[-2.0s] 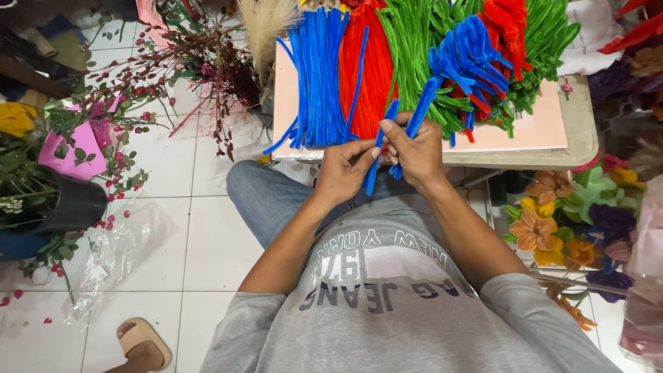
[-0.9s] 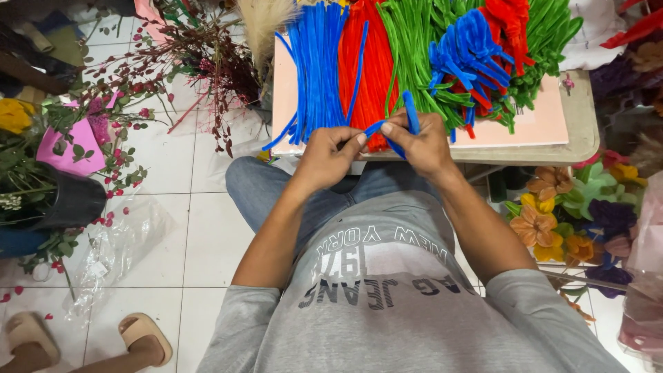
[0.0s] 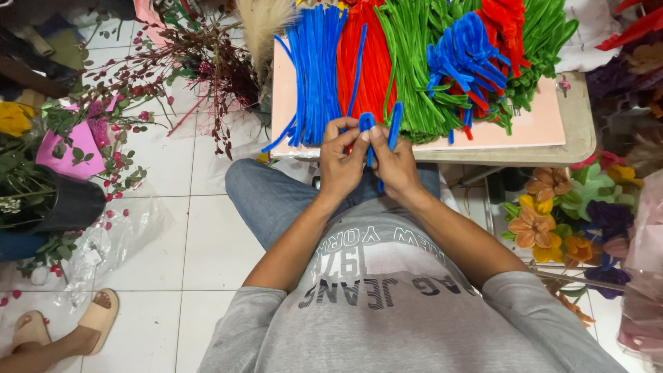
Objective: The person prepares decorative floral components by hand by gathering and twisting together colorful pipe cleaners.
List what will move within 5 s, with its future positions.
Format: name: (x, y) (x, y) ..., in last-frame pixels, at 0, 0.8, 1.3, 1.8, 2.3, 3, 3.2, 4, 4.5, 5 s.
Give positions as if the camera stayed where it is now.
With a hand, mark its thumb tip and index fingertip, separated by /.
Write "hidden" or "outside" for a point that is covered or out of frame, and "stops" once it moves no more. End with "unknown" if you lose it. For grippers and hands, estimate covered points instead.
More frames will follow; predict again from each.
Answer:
folded blue pipe cleaner piece: (367, 130) (366, 147) (366, 148) (367, 168) (369, 151) (346, 146) (365, 142) (358, 146) (352, 148) (343, 140)
folded blue pipe cleaner: (394, 130) (393, 146) (408, 138) (380, 157) (385, 141) (370, 153) (360, 153) (371, 152) (385, 152) (407, 129)
left hand: (366, 134)/(372, 131) (356, 142)/(359, 144) (358, 131)/(362, 138) (360, 157)/(362, 156) (365, 137)/(368, 140) (365, 132)/(365, 135) (362, 134)/(364, 136) (353, 127)/(361, 126) (341, 124)/(351, 131) (360, 133)/(364, 124)
right hand: (374, 125)/(364, 143) (375, 152)/(382, 171) (381, 137)/(378, 161) (374, 158)/(366, 147) (376, 143)/(369, 145) (369, 162)/(360, 143) (369, 155)/(365, 148) (358, 149)/(357, 171) (357, 151)/(355, 177) (389, 113)/(363, 107)

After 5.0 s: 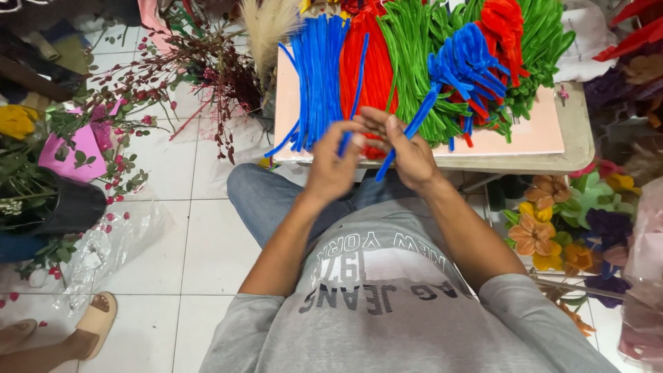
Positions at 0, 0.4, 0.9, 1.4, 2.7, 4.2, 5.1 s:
folded blue pipe cleaner piece: (345, 143) (352, 148) (348, 149) (355, 153) (353, 147) (348, 146) (356, 147)
folded blue pipe cleaner: (408, 133) (394, 122) (386, 135) (379, 143) (380, 136) (377, 157) (375, 159)
left hand: (362, 136)/(366, 127) (373, 147)/(370, 142) (369, 149)/(368, 144) (377, 150)/(378, 146) (367, 147)/(372, 148) (367, 142)/(368, 146) (367, 140)/(370, 146)
right hand: (391, 117)/(365, 111) (375, 129)/(372, 115) (388, 130)/(383, 139) (378, 134)/(373, 137) (382, 125)/(380, 122) (378, 148)/(363, 149) (377, 148)/(369, 155)

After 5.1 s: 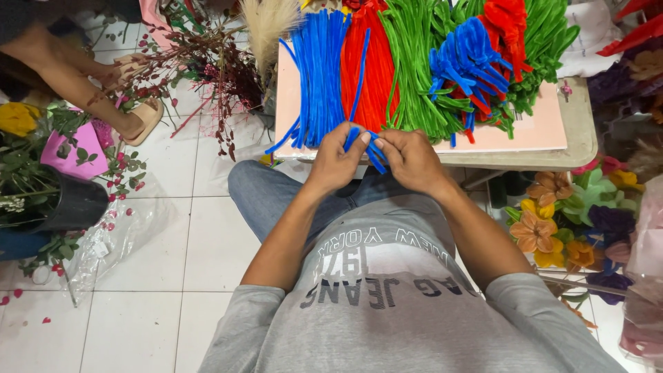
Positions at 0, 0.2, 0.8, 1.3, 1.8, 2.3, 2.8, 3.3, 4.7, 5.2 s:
folded blue pipe cleaner: (376, 153) (378, 153) (375, 158) (377, 152) (379, 152) (380, 152) (372, 131) hidden (365, 150) (372, 136)
left hand: (368, 134)/(371, 140) (373, 137)/(373, 135) (372, 134)/(370, 139) (370, 137)/(373, 129) (372, 137)/(370, 132) (376, 143)/(372, 140) (369, 129)/(365, 129) (374, 134)/(377, 134) (367, 143)/(366, 133) (357, 141)/(359, 143)
right hand: (379, 142)/(370, 149) (382, 139)/(373, 143) (379, 143)/(373, 152) (382, 138)/(373, 142) (382, 136)/(378, 134) (378, 138)/(375, 136) (372, 144)/(368, 128) (374, 148)/(371, 163) (369, 147)/(366, 141) (378, 140)/(377, 133)

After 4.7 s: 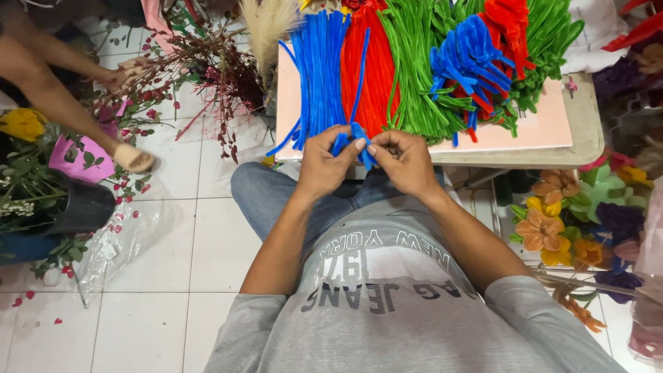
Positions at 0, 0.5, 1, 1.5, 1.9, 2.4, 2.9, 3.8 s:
folded blue pipe cleaner piece: (355, 141) (354, 135) (328, 134) (335, 145) (328, 136) (343, 131) (353, 142) (361, 147)
folded blue pipe cleaner: (366, 151) (372, 136) (347, 142) (358, 157) (349, 135) hidden hidden hidden
long blue pipe cleaner: (360, 78) (360, 78) (361, 81) (341, 104) (344, 127) (343, 120) (346, 125) (348, 127)
left hand: (367, 144)/(367, 134) (357, 142)/(360, 144) (329, 128)/(332, 133) (339, 145)/(346, 143) (324, 127)/(332, 138) (346, 132)/(345, 122) (362, 143)/(361, 137) (365, 155)/(367, 141)
right hand: (370, 147)/(367, 141) (379, 140)/(377, 134) (358, 115)/(348, 115) (382, 98)/(362, 88) (358, 139)/(345, 123) (368, 141)/(362, 128) (367, 141)/(361, 137) (369, 137)/(370, 133)

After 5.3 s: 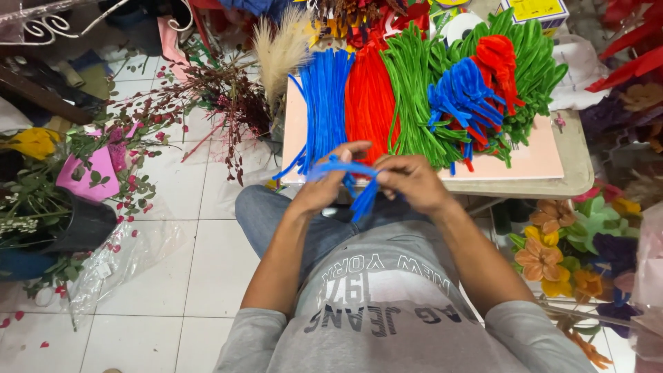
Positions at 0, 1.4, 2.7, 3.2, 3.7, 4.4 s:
folded blue pipe cleaner piece: (363, 193) (361, 175) (365, 180) (366, 184) (357, 185) (342, 166)
long blue pipe cleaner: (350, 168) (333, 137) (341, 162) (340, 148) (335, 151) (327, 139)
left hand: (350, 154)/(369, 145) (345, 146)/(348, 141) (368, 170)/(372, 171) (373, 168)/(373, 176) (363, 161)/(365, 170) (349, 153)/(356, 158)
right hand: (376, 176)/(373, 176) (370, 167)/(370, 161) (373, 165)/(372, 153) (375, 176)/(372, 166) (379, 183)/(376, 168) (393, 185)/(386, 179)

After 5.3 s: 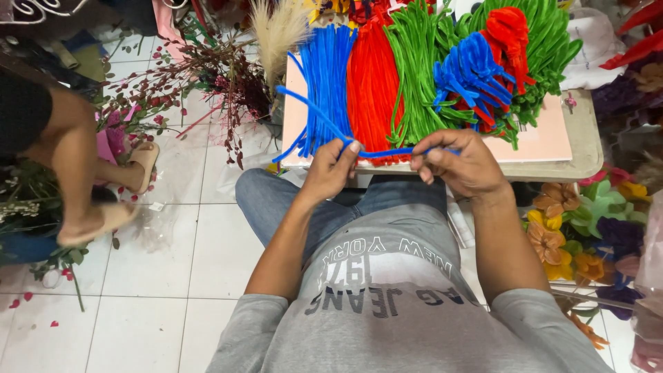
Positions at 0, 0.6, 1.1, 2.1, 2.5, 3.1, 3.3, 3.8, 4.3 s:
folded blue pipe cleaner piece: (345, 151) (383, 187) (385, 191) (376, 159) (373, 146) (368, 162) (369, 176) (361, 163) (358, 154)
long blue pipe cleaner: (356, 151) (388, 158) (387, 164) (397, 93) (408, 100) (400, 106) (406, 108) (405, 103) (399, 132)
left hand: (356, 144)/(358, 165) (384, 184)/(374, 197) (387, 187)/(374, 199) (389, 144)/(377, 163) (384, 144)/(380, 128) (378, 154)/(379, 157) (380, 148)/(387, 153) (379, 150)/(379, 143) (370, 144)/(375, 139)
right hand: (426, 154)/(417, 147) (386, 117)/(367, 110) (377, 123)/(364, 136) (383, 120)/(374, 126) (378, 121)/(373, 136) (377, 131)/(375, 148) (385, 136)/(373, 140) (380, 134)/(368, 132) (380, 140)/(377, 134)

